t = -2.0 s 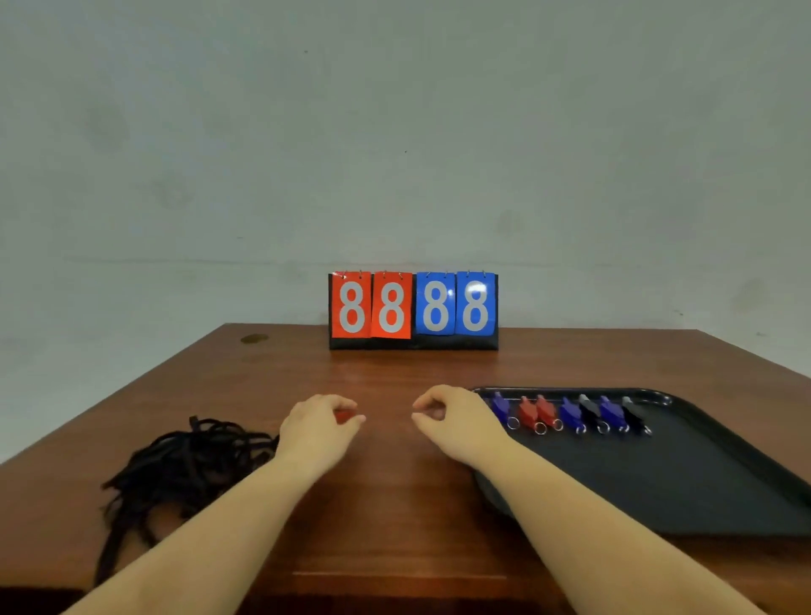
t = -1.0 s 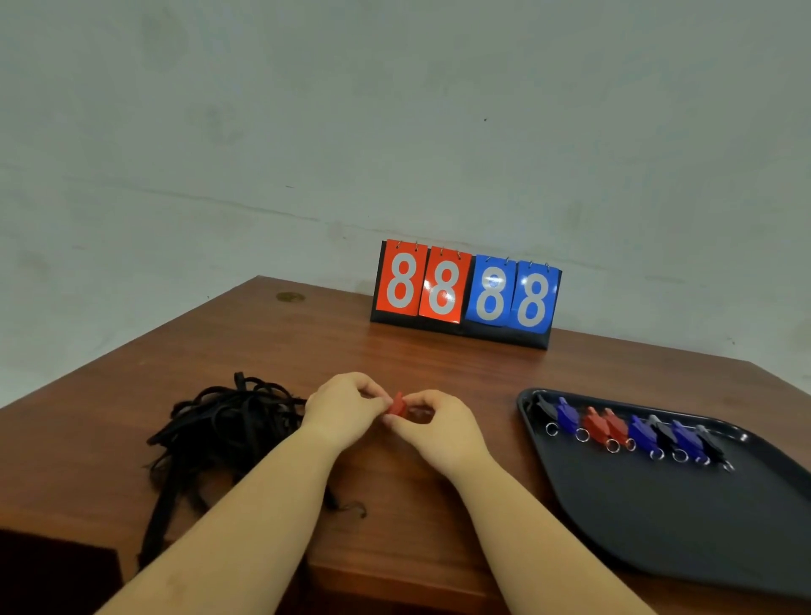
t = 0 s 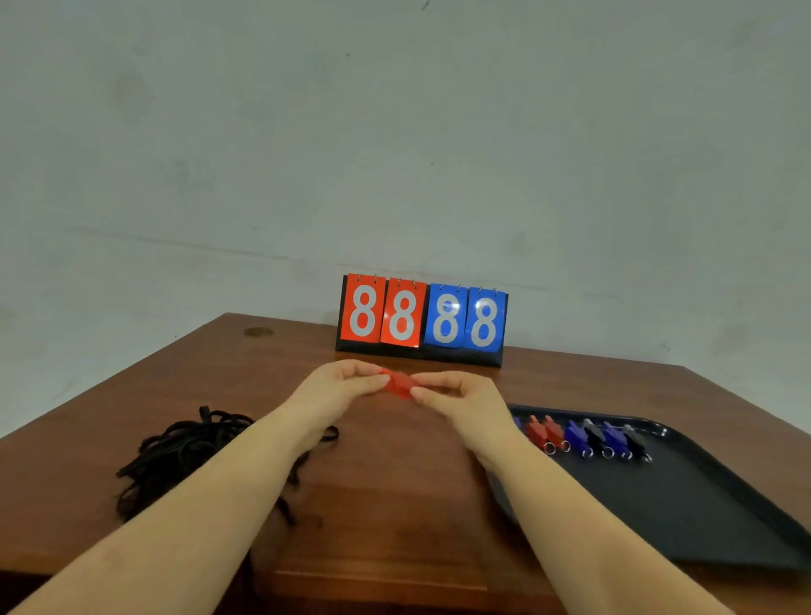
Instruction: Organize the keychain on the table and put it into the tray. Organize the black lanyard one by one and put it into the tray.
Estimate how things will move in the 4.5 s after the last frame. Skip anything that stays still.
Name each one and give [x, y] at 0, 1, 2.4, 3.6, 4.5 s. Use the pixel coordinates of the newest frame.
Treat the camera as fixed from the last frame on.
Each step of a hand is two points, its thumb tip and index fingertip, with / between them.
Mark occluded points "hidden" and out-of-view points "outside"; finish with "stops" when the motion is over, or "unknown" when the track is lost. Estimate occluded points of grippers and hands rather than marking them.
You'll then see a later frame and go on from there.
red whistle keychain: [399, 383] [669, 437] [667, 446] stops
black lanyard: hidden hidden hidden [271, 504] [389, 474]
left hand: [393, 372]/[390, 372] [660, 420]/[661, 425] [521, 467]/[521, 453] [287, 491]/[298, 473] [384, 462]/[387, 485]
right hand: [412, 388]/[410, 371] [677, 443]/[679, 439] [564, 471]/[560, 464] [284, 508]/[300, 511] [394, 463]/[396, 476]

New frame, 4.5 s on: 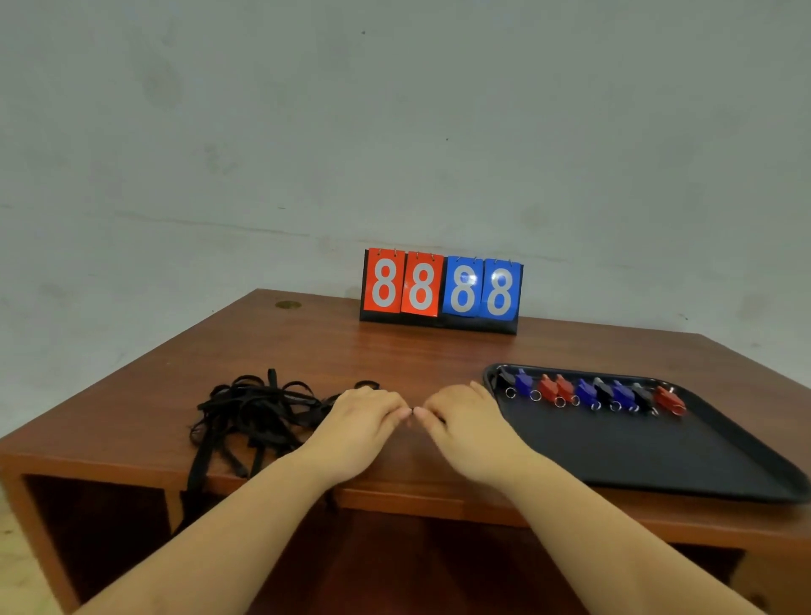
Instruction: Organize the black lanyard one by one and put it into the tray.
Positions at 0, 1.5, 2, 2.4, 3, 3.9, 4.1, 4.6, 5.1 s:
black lanyard: [412, 415] [490, 407] [445, 541] outside outside outside outside outside outside
left hand: [407, 404]/[411, 424] [359, 390]/[368, 379] [440, 526]/[449, 553] [376, 570]/[385, 554] [434, 602]/[454, 602] outside/[463, 607] outside/[446, 604] [384, 536]/[404, 557] [367, 539]/[368, 565]
right hand: [416, 404]/[418, 418] [494, 354]/[488, 381] [450, 494]/[452, 530] [448, 588]/[440, 599] [447, 607]/[440, 587] [446, 610]/[452, 607] [448, 603]/[450, 573] [439, 608]/outside [498, 602]/outside

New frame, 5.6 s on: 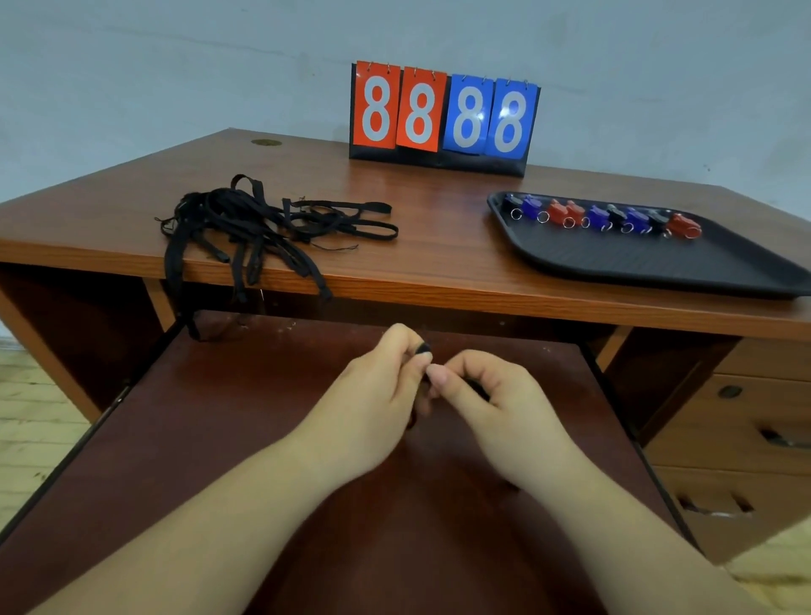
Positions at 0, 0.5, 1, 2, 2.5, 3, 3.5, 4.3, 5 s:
black lanyard: [428, 368] [430, 354] [456, 379] [447, 478] [449, 475] [442, 363] [438, 327] [564, 223] [587, 212]
left hand: [427, 350]/[424, 368] [364, 327]/[364, 344] [415, 363]/[414, 381] [450, 379]/[456, 347] [437, 365]/[444, 363] [376, 333]/[386, 335] [345, 302]/[349, 306] [466, 204]/[463, 209] [521, 204]/[511, 202]
right hand: [428, 368]/[432, 399] [504, 334]/[504, 367] [547, 305]/[536, 328] [453, 374]/[437, 367] [433, 395]/[432, 365] [464, 374]/[458, 361] [531, 340]/[527, 325] [636, 248]/[635, 239] [627, 233]/[635, 229]

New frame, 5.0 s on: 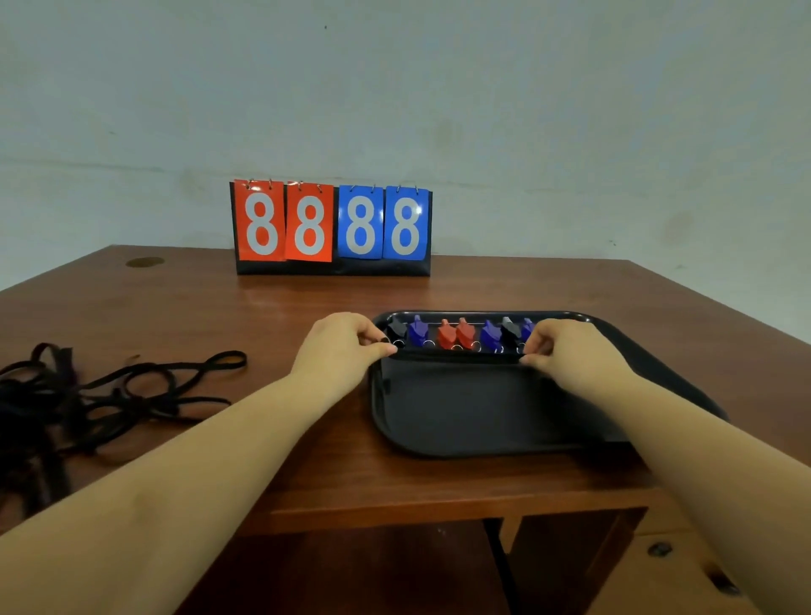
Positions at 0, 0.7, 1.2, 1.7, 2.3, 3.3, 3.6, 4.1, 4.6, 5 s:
black lanyard: hidden hidden [184, 414] [153, 396] [295, 392] [266, 334] [214, 305] outside outside outside
left hand: [393, 343]/[385, 340] [368, 331]/[358, 320] [158, 404]/[171, 395] [97, 389]/[123, 347] [228, 377]/[230, 415] [160, 337]/[155, 371] [64, 335]/[72, 404] outside outside outside
right hand: [519, 359]/[525, 356] [511, 356]/[515, 330] [254, 415]/[264, 392] [189, 394]/[198, 398] [352, 359]/[359, 344] [396, 298]/[392, 349] [349, 314]/[339, 384] [296, 571]/outside outside outside

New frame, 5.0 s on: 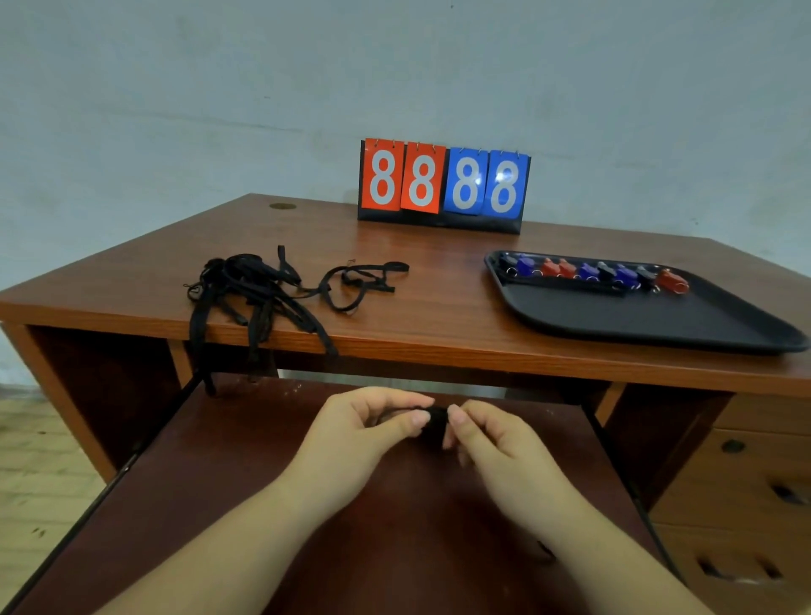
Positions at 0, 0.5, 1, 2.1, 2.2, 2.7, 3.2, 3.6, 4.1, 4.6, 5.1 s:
black lanyard: [436, 421] [434, 434] [442, 448] [404, 424] [409, 426] [430, 418] [428, 407] [452, 402] [446, 460] [440, 463] [437, 471]
left hand: [425, 417]/[434, 398] [423, 411]/[432, 395] [424, 409]/[433, 396] [322, 331]/[341, 362] [331, 338]/[351, 368] [428, 409]/[426, 427] [360, 368]/[368, 392] [394, 403]/[394, 421] [413, 394]/[439, 385] [431, 415]/[434, 394] [430, 409]/[434, 406]
right hand: [448, 407]/[444, 442] [431, 430]/[427, 414] [441, 414]/[426, 405] [476, 428]/[482, 465] [482, 424]/[489, 462] [425, 430]/[431, 473] [490, 404]/[496, 435] [530, 364]/[519, 369] [481, 387]/[472, 378] [445, 417]/[441, 401] [431, 428]/[428, 407]

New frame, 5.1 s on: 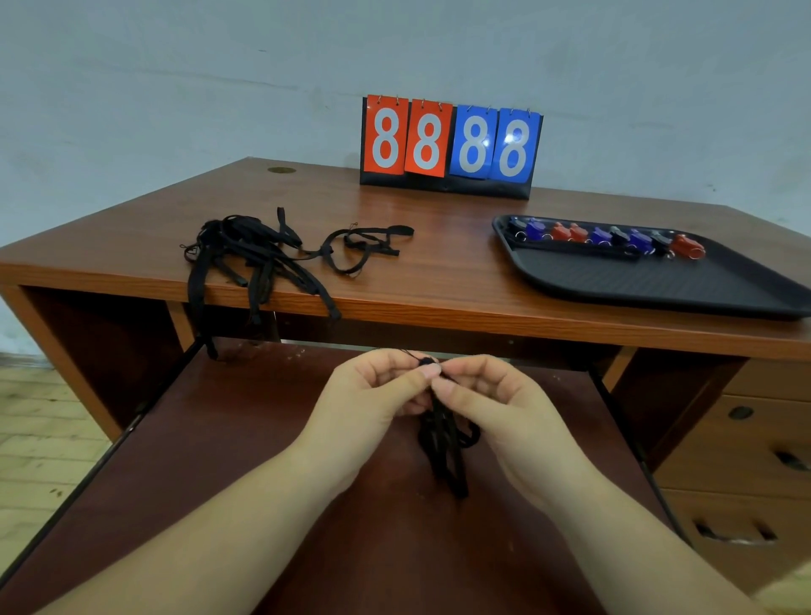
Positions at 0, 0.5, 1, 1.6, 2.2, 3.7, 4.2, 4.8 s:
black lanyard: [444, 431] [480, 450] [480, 442] [469, 448] [451, 436] [455, 434] [433, 378] [426, 344]
left hand: [436, 370]/[440, 368] [396, 349]/[402, 348] [455, 387]/[455, 396] [431, 358]/[444, 370] [437, 367]/[440, 378] [435, 367]/[444, 378] [390, 335]/[387, 340] [345, 308]/[343, 311]
right hand: [437, 388]/[434, 368] [437, 390]/[428, 375] [464, 363]/[455, 351] [444, 374]/[436, 361] [426, 392]/[433, 374] [430, 392]/[428, 378] [448, 390]/[439, 380] [506, 358]/[504, 349]

